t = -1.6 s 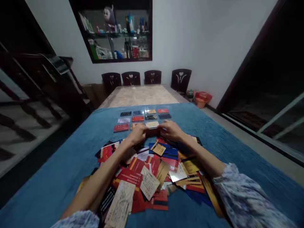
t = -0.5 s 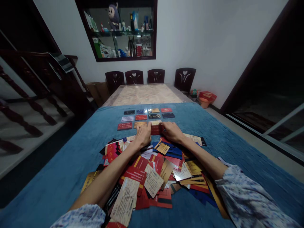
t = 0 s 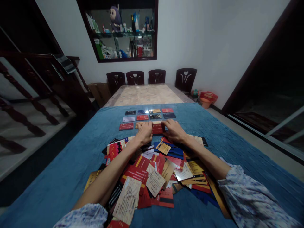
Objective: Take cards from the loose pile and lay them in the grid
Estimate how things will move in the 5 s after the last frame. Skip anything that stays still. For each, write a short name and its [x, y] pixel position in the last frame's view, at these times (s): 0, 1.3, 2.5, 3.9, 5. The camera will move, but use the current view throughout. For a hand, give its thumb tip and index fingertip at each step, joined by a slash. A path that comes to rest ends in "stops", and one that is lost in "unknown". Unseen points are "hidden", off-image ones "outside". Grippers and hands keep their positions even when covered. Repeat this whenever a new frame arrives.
red card: [157, 129] [141, 126] [125, 127] stops
left hand: [150, 134]/[154, 127] [134, 132]/[136, 128] [120, 131]/[123, 128] [120, 133]/[125, 128] [119, 132]/[123, 126]
right hand: [165, 132]/[161, 123] [147, 132]/[146, 125] [131, 130]/[132, 126] [134, 128]/[133, 126] [133, 128]/[134, 124]

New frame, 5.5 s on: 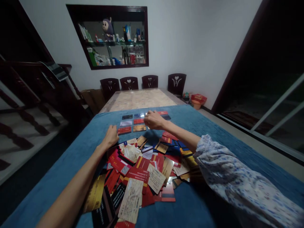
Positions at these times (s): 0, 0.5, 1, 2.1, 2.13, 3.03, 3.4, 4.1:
blue card: hidden hidden hidden hidden hidden [193, 143] [191, 141] [188, 138]
left hand: [116, 134]/[118, 130] [136, 130]/[140, 127] [169, 138]/[172, 137] [187, 151]/[186, 150] [187, 151]/[186, 150] [188, 145]/[186, 149] [185, 141]/[185, 145] [177, 140]/[185, 135]
right hand: [147, 123]/[147, 125] [172, 126]/[172, 128] [192, 135]/[191, 136] [200, 149]/[189, 144] [199, 149]/[189, 144] [198, 145]/[191, 143] [196, 140]/[190, 140] [196, 137]/[191, 135]

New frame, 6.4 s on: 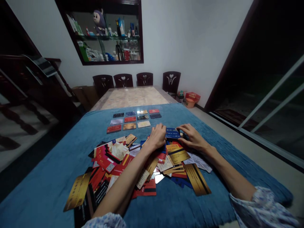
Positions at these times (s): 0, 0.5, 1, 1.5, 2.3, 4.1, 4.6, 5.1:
blue card: [172, 133] [166, 129] [149, 122] [138, 118] [129, 114] [131, 113] stops
left hand: [164, 138]/[166, 132] [161, 134]/[161, 130] [146, 130]/[146, 124] [135, 125]/[136, 121] [126, 119]/[128, 116] [126, 118]/[128, 116] [127, 114]/[129, 113] [133, 115]/[135, 116]
right hand: [178, 137]/[175, 129] [172, 134]/[169, 127] [156, 128]/[154, 121] [146, 124]/[143, 119] [136, 118]/[135, 115] [137, 116]/[135, 114] [141, 112]/[139, 110] [153, 113]/[151, 114]

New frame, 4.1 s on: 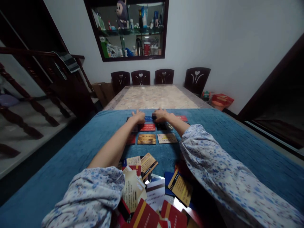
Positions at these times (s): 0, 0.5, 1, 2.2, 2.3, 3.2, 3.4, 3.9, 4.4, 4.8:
beige paper ticket: hidden hidden hidden [217, 165] [217, 165] [226, 165] [228, 166] [227, 164] [231, 164] [232, 161]
left hand: [141, 122]/[144, 120] [144, 118]/[146, 116] [152, 121]/[155, 123] [206, 162]/[207, 165] [211, 165]/[211, 168] [214, 173]/[216, 174] [215, 172]/[215, 173] [217, 170]/[214, 174] [222, 166]/[218, 170] [220, 159]/[219, 160]
right hand: [155, 122]/[153, 118] [163, 118]/[159, 114] [181, 122]/[178, 123] [226, 168]/[220, 162] [227, 173]/[220, 164] [237, 175]/[228, 167] [238, 175]/[228, 167] [239, 174]/[229, 166] [248, 169]/[234, 164] [251, 162]/[238, 159]

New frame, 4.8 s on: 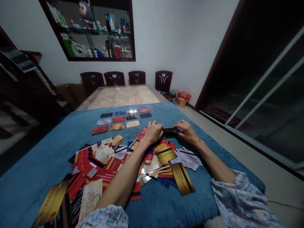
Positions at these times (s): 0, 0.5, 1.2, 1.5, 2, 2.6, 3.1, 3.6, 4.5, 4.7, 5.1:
beige paper ticket: [169, 130] [168, 131] [167, 130] [167, 130] [167, 131] [167, 129] [163, 129] [147, 127] [131, 123] stops
left hand: [161, 130]/[162, 132] [159, 129]/[162, 130] [158, 132]/[163, 128] [158, 132]/[162, 128] [159, 132]/[162, 128] [160, 132]/[162, 129] [157, 133]/[158, 128] [142, 132]/[142, 130] [128, 129]/[129, 126] [127, 128]/[128, 127] [126, 129]/[127, 129]
right hand: [175, 129]/[171, 129] [175, 130]/[170, 127] [174, 132]/[169, 126] [174, 132]/[169, 126] [173, 134]/[169, 126] [172, 134]/[169, 125] [168, 133]/[165, 126] [154, 131]/[152, 126] [139, 126]/[139, 124] stops

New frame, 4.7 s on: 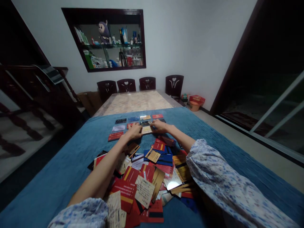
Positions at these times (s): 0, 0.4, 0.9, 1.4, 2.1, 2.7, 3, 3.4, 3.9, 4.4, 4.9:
left hand: [141, 134]/[142, 132] [140, 135]/[141, 135] [140, 135]/[141, 135] [141, 136]/[142, 132] [146, 132]/[148, 128] [166, 136]/[167, 135] [175, 141]/[175, 141] [181, 144]/[180, 144] [184, 147]/[180, 146] [183, 141]/[181, 145] [177, 139]/[182, 141]
right hand: [153, 132]/[153, 130] [154, 133]/[153, 131] [153, 133]/[153, 131] [154, 133]/[153, 131] [165, 128]/[161, 127] [184, 133]/[181, 135] [190, 137]/[186, 137] [193, 143]/[188, 138] [193, 147]/[187, 140] [195, 141]/[189, 140] [195, 139]/[190, 137]

